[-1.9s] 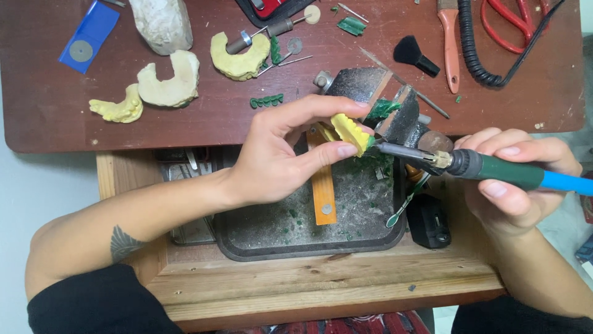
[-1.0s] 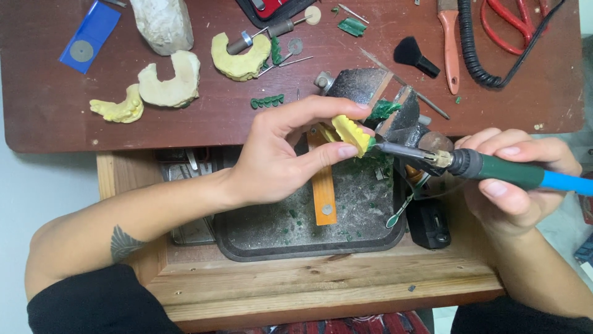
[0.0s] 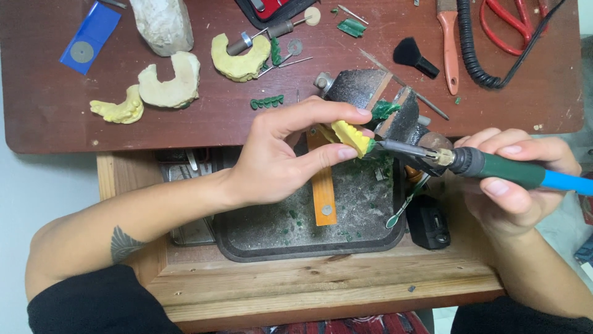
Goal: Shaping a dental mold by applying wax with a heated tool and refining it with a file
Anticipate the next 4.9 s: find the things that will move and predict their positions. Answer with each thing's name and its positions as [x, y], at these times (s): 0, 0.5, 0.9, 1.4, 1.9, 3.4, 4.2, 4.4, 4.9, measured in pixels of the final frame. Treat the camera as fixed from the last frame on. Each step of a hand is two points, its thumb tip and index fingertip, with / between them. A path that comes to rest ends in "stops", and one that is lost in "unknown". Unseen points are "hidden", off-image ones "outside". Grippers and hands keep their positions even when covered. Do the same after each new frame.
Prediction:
green and blue soldering iron: [492, 166] [492, 170] [492, 169] [497, 167] [504, 152] [489, 166] stops
left hand: [354, 152]/[361, 118] [358, 155]/[366, 130] [359, 154]/[367, 129] [358, 156]/[365, 131] [352, 153]/[355, 111] [351, 144]/[360, 94] stops
right hand: [489, 180]/[509, 154] [488, 185]/[510, 158] [489, 183]/[508, 157] [492, 184]/[512, 156] [510, 168]/[525, 146] [483, 182]/[505, 155] [481, 181]/[503, 154] stops

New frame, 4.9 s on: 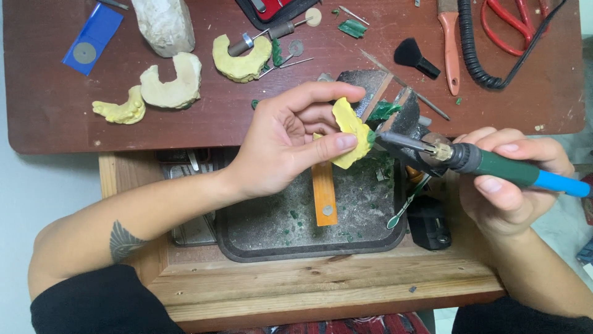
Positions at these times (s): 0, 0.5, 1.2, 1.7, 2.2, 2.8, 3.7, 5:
green and blue soldering iron: [488, 163] [489, 164] [488, 165] [487, 166] [487, 168] [484, 165] [502, 152] [494, 166]
right hand: [482, 178]/[507, 154] [483, 179]/[508, 154] [484, 180]/[506, 155] [482, 181]/[504, 154] [479, 182]/[501, 157] [478, 182]/[500, 155] [500, 168]/[523, 145] [487, 181]/[512, 157]

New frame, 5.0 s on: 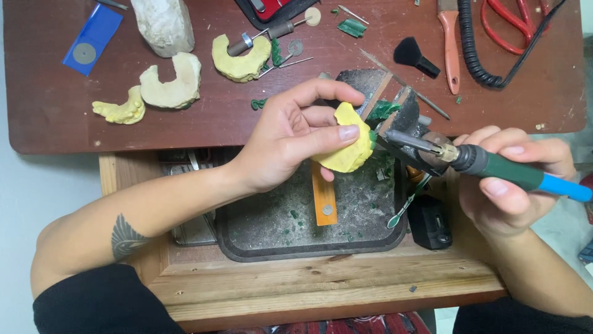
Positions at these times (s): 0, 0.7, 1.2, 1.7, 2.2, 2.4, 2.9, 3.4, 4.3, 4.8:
green and blue soldering iron: [494, 165] [490, 165] [491, 166] [491, 166] [492, 167] [491, 167] [491, 167] [492, 167] [505, 165] [504, 154]
right hand: [487, 180]/[512, 156] [482, 182]/[508, 156] [483, 181]/[506, 157] [481, 182]/[506, 157] [482, 182]/[507, 158] [480, 181]/[505, 157] [481, 182]/[507, 157] [481, 179]/[507, 156] [502, 184]/[521, 157] [505, 168]/[522, 149]

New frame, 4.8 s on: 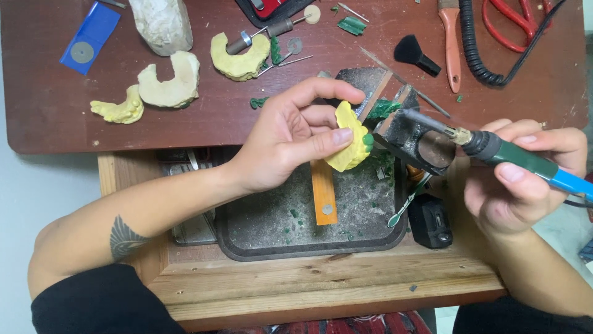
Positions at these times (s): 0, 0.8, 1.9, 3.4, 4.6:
green and blue soldering iron: [505, 152] [499, 152] [490, 171] stops
right hand: [506, 167]/[523, 147] [499, 165]/[522, 145] [482, 185]/[506, 161] stops

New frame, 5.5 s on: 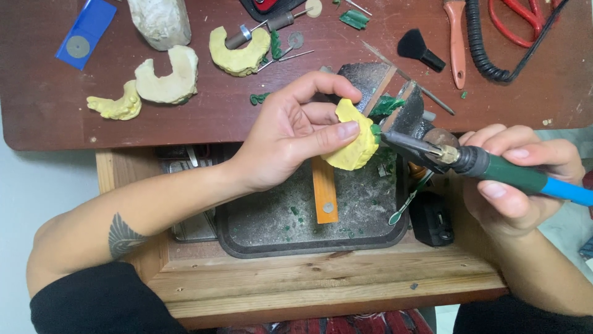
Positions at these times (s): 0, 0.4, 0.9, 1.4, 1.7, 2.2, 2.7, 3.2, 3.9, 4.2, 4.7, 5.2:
yellow dental mold with green wax teeth: [355, 137] [355, 137] [355, 138] [355, 137] [355, 137] [355, 137] [355, 137] [350, 135] [341, 136] [331, 139] [336, 157] [336, 164]
green and blue soldering iron: [497, 168] [498, 168] [498, 168] [499, 169] [500, 170] [499, 169] [499, 168] [511, 172] [509, 171] [591, 146] outside outside
left hand: [353, 131]/[356, 102] [353, 131]/[357, 101] [353, 131]/[356, 102] [353, 130]/[357, 100] [353, 130]/[356, 101] [353, 130]/[357, 100] [353, 130]/[357, 100] [347, 128]/[370, 88] [340, 123]/[372, 92] [329, 127]/[348, 94] [339, 142]/[351, 110] [341, 149]/[350, 119]
right hand: [486, 183]/[513, 159] [487, 183]/[516, 160] [486, 183]/[515, 160] [488, 184]/[517, 160] [488, 183]/[515, 160] [487, 181]/[515, 160] [488, 182]/[515, 159] [503, 190]/[525, 161] [505, 190]/[522, 159] outside/[584, 134] unknown

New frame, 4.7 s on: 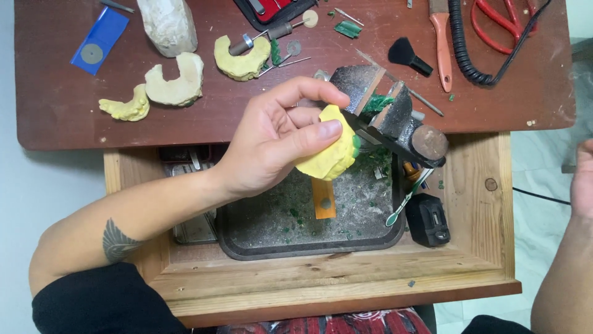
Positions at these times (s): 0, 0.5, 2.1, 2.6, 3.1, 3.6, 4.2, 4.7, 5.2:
yellow dental mold with green wax teeth: [333, 147] [332, 153] [351, 146] [350, 154] [356, 168] [369, 191] [358, 198] [361, 202] [364, 207]
left hand: [335, 132]/[346, 105] [337, 138]/[345, 112] [342, 150]/[347, 119] [343, 166]/[336, 136] [342, 181]/[334, 154] [351, 187]/[348, 159] [345, 193]/[349, 168] [347, 203]/[348, 178] [349, 209]/[344, 179]

